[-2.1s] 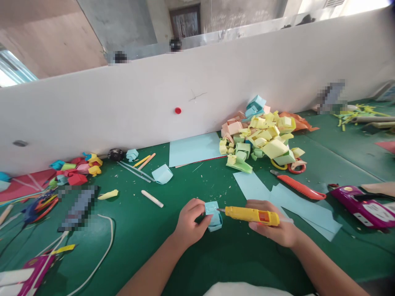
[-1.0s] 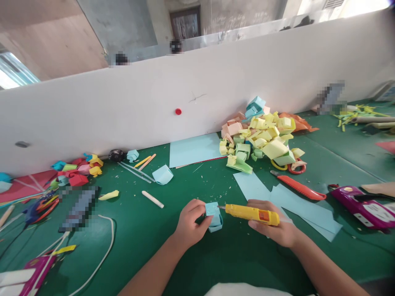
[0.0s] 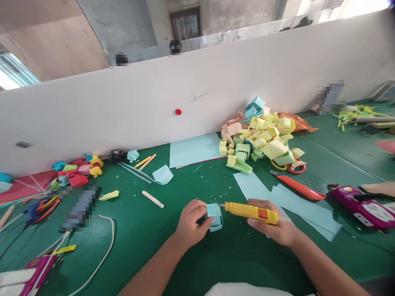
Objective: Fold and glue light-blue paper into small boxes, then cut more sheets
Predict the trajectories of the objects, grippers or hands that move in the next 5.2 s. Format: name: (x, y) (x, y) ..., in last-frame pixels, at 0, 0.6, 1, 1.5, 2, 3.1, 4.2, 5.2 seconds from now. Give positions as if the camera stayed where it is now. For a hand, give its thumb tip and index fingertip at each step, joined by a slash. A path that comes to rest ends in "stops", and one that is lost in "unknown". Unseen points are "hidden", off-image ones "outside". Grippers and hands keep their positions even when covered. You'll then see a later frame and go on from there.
yellow hot glue gun: (251, 212) (250, 213) (262, 206) (280, 197) (268, 205) (276, 208) stops
small light-blue paper box with flap: (215, 219) (215, 219) (215, 218) (214, 217) (215, 218) (210, 218) (216, 224) (229, 221)
left hand: (211, 214)/(207, 220) (210, 212)/(208, 219) (210, 212)/(207, 220) (210, 211)/(206, 220) (210, 212)/(205, 221) (208, 214)/(212, 214) (212, 220)/(217, 215) (166, 181)/(156, 170)
right hand: (246, 218)/(258, 224) (245, 219)/(259, 226) (254, 212)/(254, 217) (280, 204)/(278, 195) (276, 211)/(270, 200) (225, 220)/(219, 210) (219, 214)/(216, 216) (227, 209)/(225, 213)

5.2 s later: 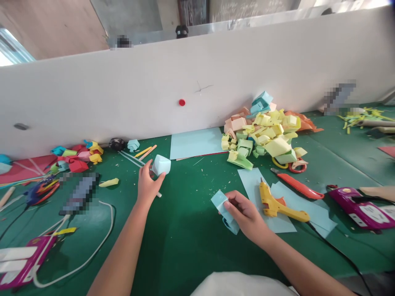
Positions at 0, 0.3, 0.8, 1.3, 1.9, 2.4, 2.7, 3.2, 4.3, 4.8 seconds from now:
small light-blue paper box with flap: (226, 213) (228, 206) (227, 198) (229, 211) (226, 199) (227, 203) (229, 205) (232, 208) (212, 231) (228, 228)
larger light-blue open paper box: (161, 165) (186, 176) (200, 187) (204, 189) (209, 199) (214, 201) (216, 200) (211, 197) (223, 201) (223, 203)
left hand: (165, 172)/(155, 161) (177, 178)/(185, 169) (190, 191)/(202, 174) (199, 200)/(201, 183) (212, 207)/(209, 189) (210, 211)/(212, 188) (215, 212)/(208, 179) (216, 208)/(211, 184) (213, 201)/(216, 206) (217, 200)/(218, 212)
right hand: (225, 201)/(223, 206) (230, 201)/(228, 202) (232, 198)/(229, 199) (221, 197)/(217, 201) (219, 196)/(214, 198) (221, 201)/(222, 209) (223, 201)/(220, 208) (227, 188)/(220, 192) (229, 209)/(217, 183) (221, 205)/(216, 191)

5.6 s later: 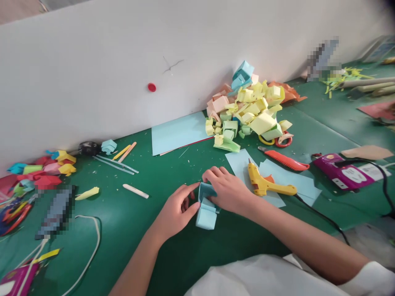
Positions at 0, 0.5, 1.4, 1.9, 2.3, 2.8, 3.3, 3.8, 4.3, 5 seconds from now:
small light-blue paper box with flap: (207, 215) (210, 217) (213, 211) stops
right hand: (212, 195)/(205, 184) (218, 191)/(212, 191) (219, 193)/(213, 194) (219, 196)/(210, 195) (219, 198)/(211, 197) (217, 199)/(212, 196) (218, 192)/(219, 196) (217, 192)/(225, 196) (213, 196)/(215, 195) (219, 201)/(215, 196)

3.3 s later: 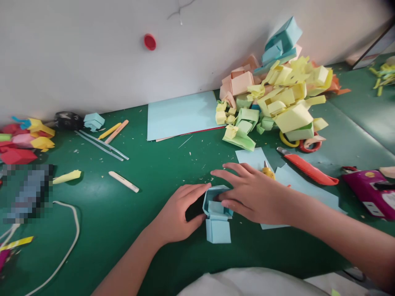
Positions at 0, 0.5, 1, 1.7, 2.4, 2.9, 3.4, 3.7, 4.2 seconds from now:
small light-blue paper box with flap: (218, 228) (219, 226) (218, 227) (217, 228) (217, 228) (217, 231) (217, 230) (215, 229) (211, 231)
right hand: (225, 203)/(224, 203) (225, 203)/(231, 205) (218, 208)/(218, 202) (228, 221)/(223, 213) (242, 184)/(241, 185) (248, 175)/(244, 182) (245, 183)/(240, 183) (246, 181)/(241, 182) (246, 199)/(224, 181)

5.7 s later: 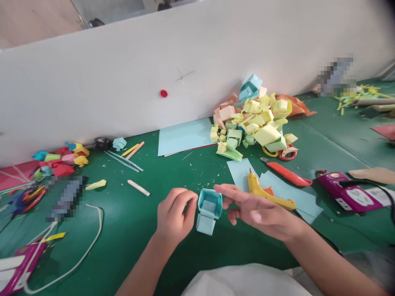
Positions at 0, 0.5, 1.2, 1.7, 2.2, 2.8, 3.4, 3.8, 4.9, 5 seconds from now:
small light-blue paper box with flap: (206, 222) (206, 222) (215, 212) (217, 198) (220, 197) (218, 197) stops
larger light-blue open paper box: (210, 203) (210, 203) (219, 198) stops
left hand: (190, 198)/(195, 197) (186, 223)/(194, 213) (207, 220)/(213, 200) (214, 208)/(215, 187) (215, 205)/(215, 192) (213, 202)/(214, 192) (211, 194)/(213, 193) (214, 202)/(215, 190) (215, 209)/(211, 187) (215, 210)/(212, 187)
right hand: (251, 216)/(220, 191) (270, 204)/(262, 188) (265, 204)/(259, 180) (267, 202)/(263, 180) (267, 202)/(260, 186) (267, 200)/(260, 186) (222, 203)/(212, 191) (221, 191)/(218, 192) (221, 205)/(213, 191) (221, 200)/(215, 192)

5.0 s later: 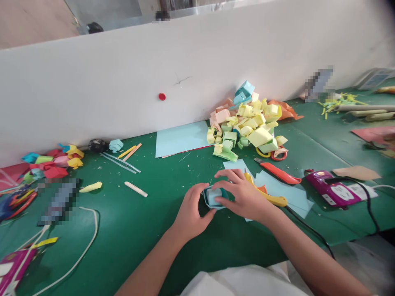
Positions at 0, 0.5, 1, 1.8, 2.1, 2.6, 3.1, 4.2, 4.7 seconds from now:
yellow hot glue gun: (259, 191) (259, 191) (259, 191) (255, 193) (255, 192) (279, 186) (272, 193) stops
small light-blue paper box with flap: (214, 197) (215, 194) (214, 196) (181, 183) stops
larger light-blue open paper box: (216, 198) (216, 197) (214, 197) (184, 185) stops
light-blue paper strip: (236, 167) (236, 167) (236, 167) (236, 167) (236, 167) (249, 185) (230, 194) (227, 202) (222, 199)
left hand: (212, 208)/(210, 187) (213, 209)/(210, 187) (212, 206)/(210, 187) (180, 191)/(175, 172) (179, 189)/(172, 169) (256, 229)/(254, 200) (231, 223)/(235, 211) (234, 240)/(235, 216) (216, 217)/(226, 208)
right hand: (218, 198)/(213, 190) (219, 181)/(216, 181) (221, 201)/(213, 187) (272, 203)/(264, 179) (270, 198)/(263, 177) (295, 197)/(294, 185) (287, 202)/(279, 189) (248, 210)/(238, 211) (244, 210)/(242, 215)

